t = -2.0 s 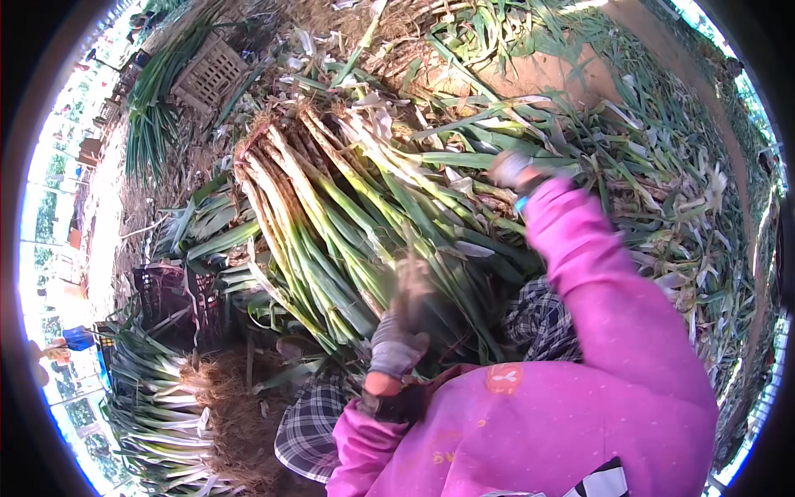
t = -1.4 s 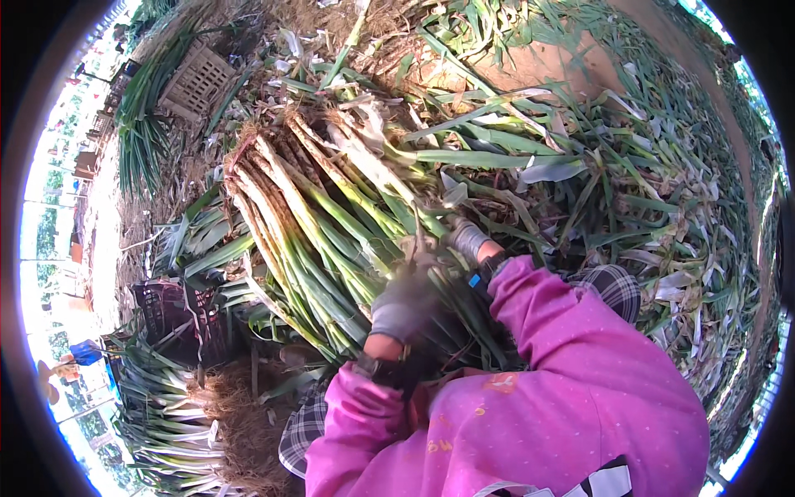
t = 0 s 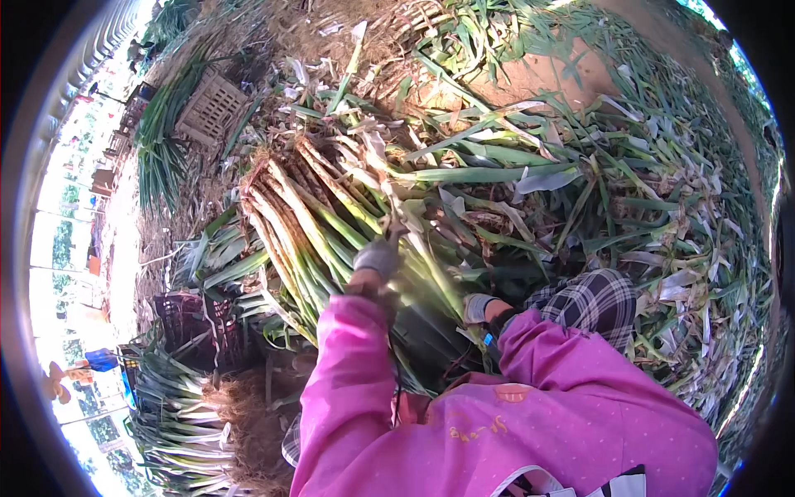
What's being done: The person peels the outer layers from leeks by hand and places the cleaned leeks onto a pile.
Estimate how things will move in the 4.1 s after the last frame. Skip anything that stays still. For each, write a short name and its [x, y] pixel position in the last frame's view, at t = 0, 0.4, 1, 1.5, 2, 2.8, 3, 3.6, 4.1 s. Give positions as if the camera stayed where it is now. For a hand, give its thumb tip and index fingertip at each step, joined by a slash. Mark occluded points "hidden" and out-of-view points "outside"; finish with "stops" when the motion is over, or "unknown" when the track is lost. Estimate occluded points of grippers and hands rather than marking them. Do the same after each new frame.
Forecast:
bunch of leeks: [429, 258] [411, 251] [427, 212] [386, 215] [380, 218] [418, 253] [427, 255] [430, 271] [438, 262]
small knife: [394, 224] [401, 281] [365, 255] [371, 250] [368, 256] [412, 299] [411, 290] [371, 232] [394, 248]
left hand: [401, 253]/[396, 231] [432, 339]/[407, 304] [400, 313]/[379, 291] [399, 302]/[378, 279] [397, 313]/[377, 289] [429, 378]/[403, 347] [433, 358]/[404, 326] [391, 266]/[382, 247] [409, 296]/[396, 267]
right hand: [466, 322]/[465, 310] [429, 287]/[435, 272] [415, 234]/[420, 226] [392, 234]/[397, 220] [390, 236]/[394, 221] [418, 284]/[427, 271] [424, 297]/[435, 281] [439, 308]/[448, 291] [449, 299]/[459, 285]

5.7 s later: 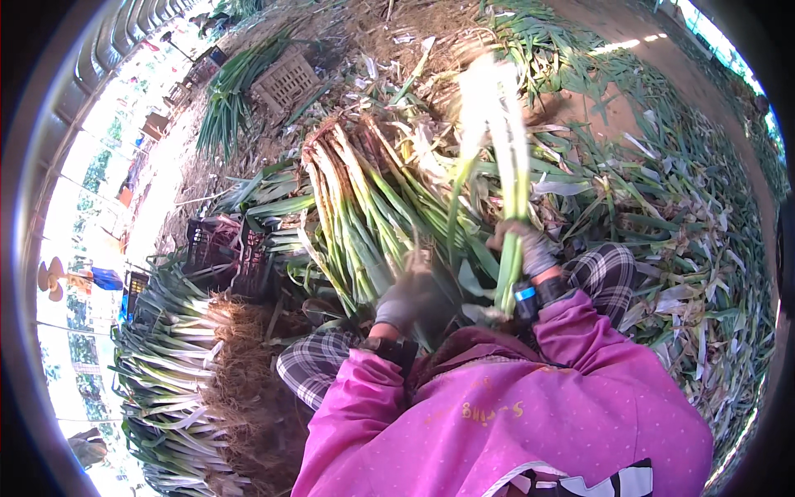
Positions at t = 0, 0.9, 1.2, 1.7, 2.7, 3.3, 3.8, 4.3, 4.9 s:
bunch of leeks: [512, 199] [388, 207] [385, 211] [411, 231] [416, 226] [427, 227] [433, 219] [388, 196] [398, 234]
small knife: [416, 246] hidden hidden hidden [375, 167] hidden hidden hidden hidden
left hand: [432, 300]/[425, 272] [368, 270]/[359, 249] [359, 269]/[349, 250] [385, 296]/[377, 270] [377, 194]/[373, 182] [396, 282]/[389, 252] [396, 276]/[382, 258] [405, 206]/[383, 183] [427, 256]/[404, 221]
right hand: [511, 222]/[505, 224] [383, 227]/[398, 219] [385, 235]/[397, 226] [408, 252]/[424, 243] [414, 258]/[420, 249] [429, 256]/[435, 247] [439, 272]/[444, 254] [416, 197]/[428, 154] outside

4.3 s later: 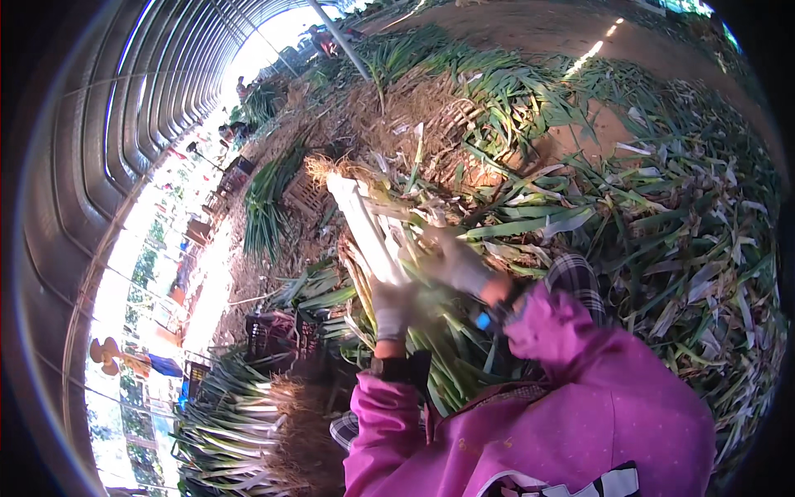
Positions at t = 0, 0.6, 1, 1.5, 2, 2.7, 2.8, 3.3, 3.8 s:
bunch of leeks: [390, 280] [394, 308] [385, 315] [362, 300] [335, 287] [413, 280] [342, 288] [194, 458] hidden
long outer leek leaf: hidden [482, 177] [644, 120] hidden hidden hidden hidden hidden hidden
long outer leek leaf: hidden [431, 240] [413, 260] [579, 138] hidden hidden hidden hidden hidden
left hand: [408, 284]/[387, 269] [421, 320]/[397, 297] [432, 317]/[410, 294] [395, 305]/[372, 287] [360, 317]/[334, 299] [426, 392]/[408, 367] [413, 403]/[379, 380] [233, 455]/[223, 454] [440, 376]/[418, 352]
right hand: [409, 276]/[410, 238] [489, 29]/[490, 26] [531, 66]/[538, 46] [605, 20]/[605, 8] [380, 304]/[370, 285] [410, 237]/[393, 233] [321, 244]/[296, 244] [318, 320]/[290, 306] [453, 295]/[457, 277]

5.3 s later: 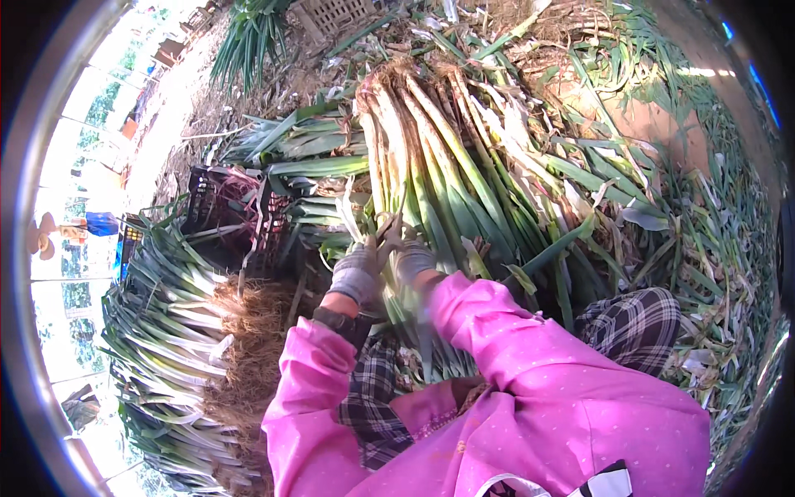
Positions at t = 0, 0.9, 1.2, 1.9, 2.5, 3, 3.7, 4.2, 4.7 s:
bunch of leeks: [397, 217] [459, 254] [459, 252] [472, 255] [552, 203] [439, 224] [453, 223] [478, 262] [487, 258]
small knife: hidden hidden hidden hidden hidden [411, 242] [415, 200] hidden hidden
left hand: [378, 276]/[372, 244] [428, 258]/[432, 228] [420, 213]/[420, 187] [433, 251]/[426, 224] [411, 294]/[401, 266] [396, 297]/[390, 269] [402, 254]/[416, 229] [432, 213]/[438, 190] [449, 225]/[462, 208]
right hand: [395, 255]/[402, 233] [468, 287]/[473, 270] [468, 297]/[475, 278] [478, 300]/[488, 274] [517, 229]/[527, 216] [429, 253]/[434, 246] [447, 264]/[462, 243] [477, 305]/[489, 285] [488, 307]/[500, 291]

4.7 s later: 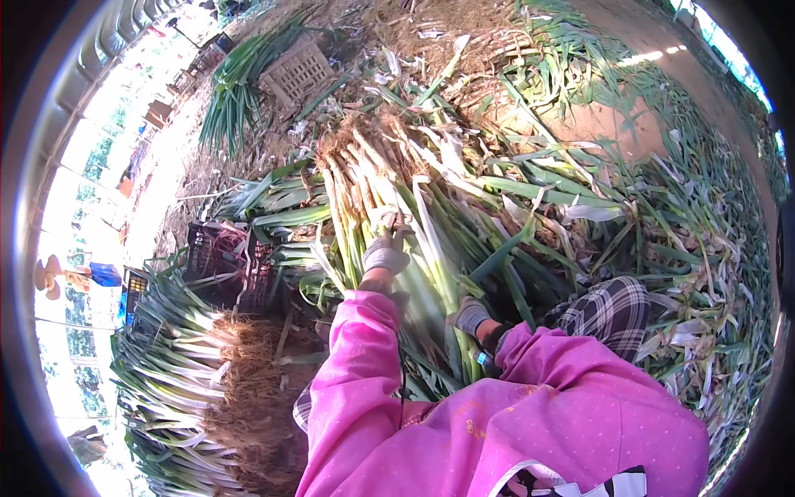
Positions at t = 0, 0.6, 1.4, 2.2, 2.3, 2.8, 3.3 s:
bunch of leeks: [442, 273] [523, 210] [424, 238] [414, 246] [412, 244] [427, 251] [453, 242]
small knife: hidden hidden hidden [383, 236] [378, 224] [364, 189] hidden
left hand: [398, 247]/[408, 230] [401, 324]/[397, 305] [397, 302]/[392, 282] [390, 280]/[390, 262] [387, 268]/[383, 251] [371, 215]/[375, 197] [377, 268]/[387, 246]
right hand: [448, 317]/[460, 302] [507, 231]/[507, 222] [421, 259]/[431, 251] [408, 265]/[411, 254] [408, 266]/[408, 255] [422, 285]/[421, 276] [443, 267]/[448, 264]

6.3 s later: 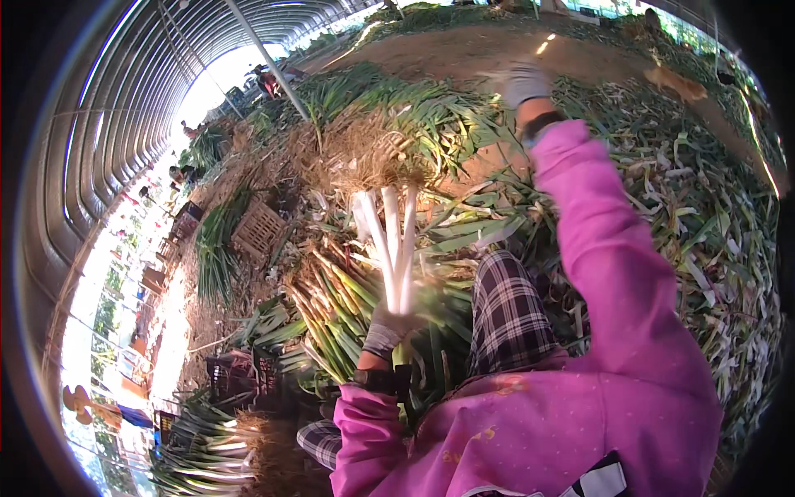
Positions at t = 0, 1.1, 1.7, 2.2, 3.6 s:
bunch of leeks: [397, 292] [201, 273] [400, 271] [422, 249] [216, 379]
left hand: [418, 311]/[413, 298] [194, 264]/[186, 251] [376, 273]/[355, 261] [405, 212]/[396, 215] [291, 411]/[283, 406]
right hand: [480, 80]/[472, 72] [320, 316]/[301, 300] [382, 305]/[373, 303] [398, 308]/[392, 305] [169, 350]/[162, 344]

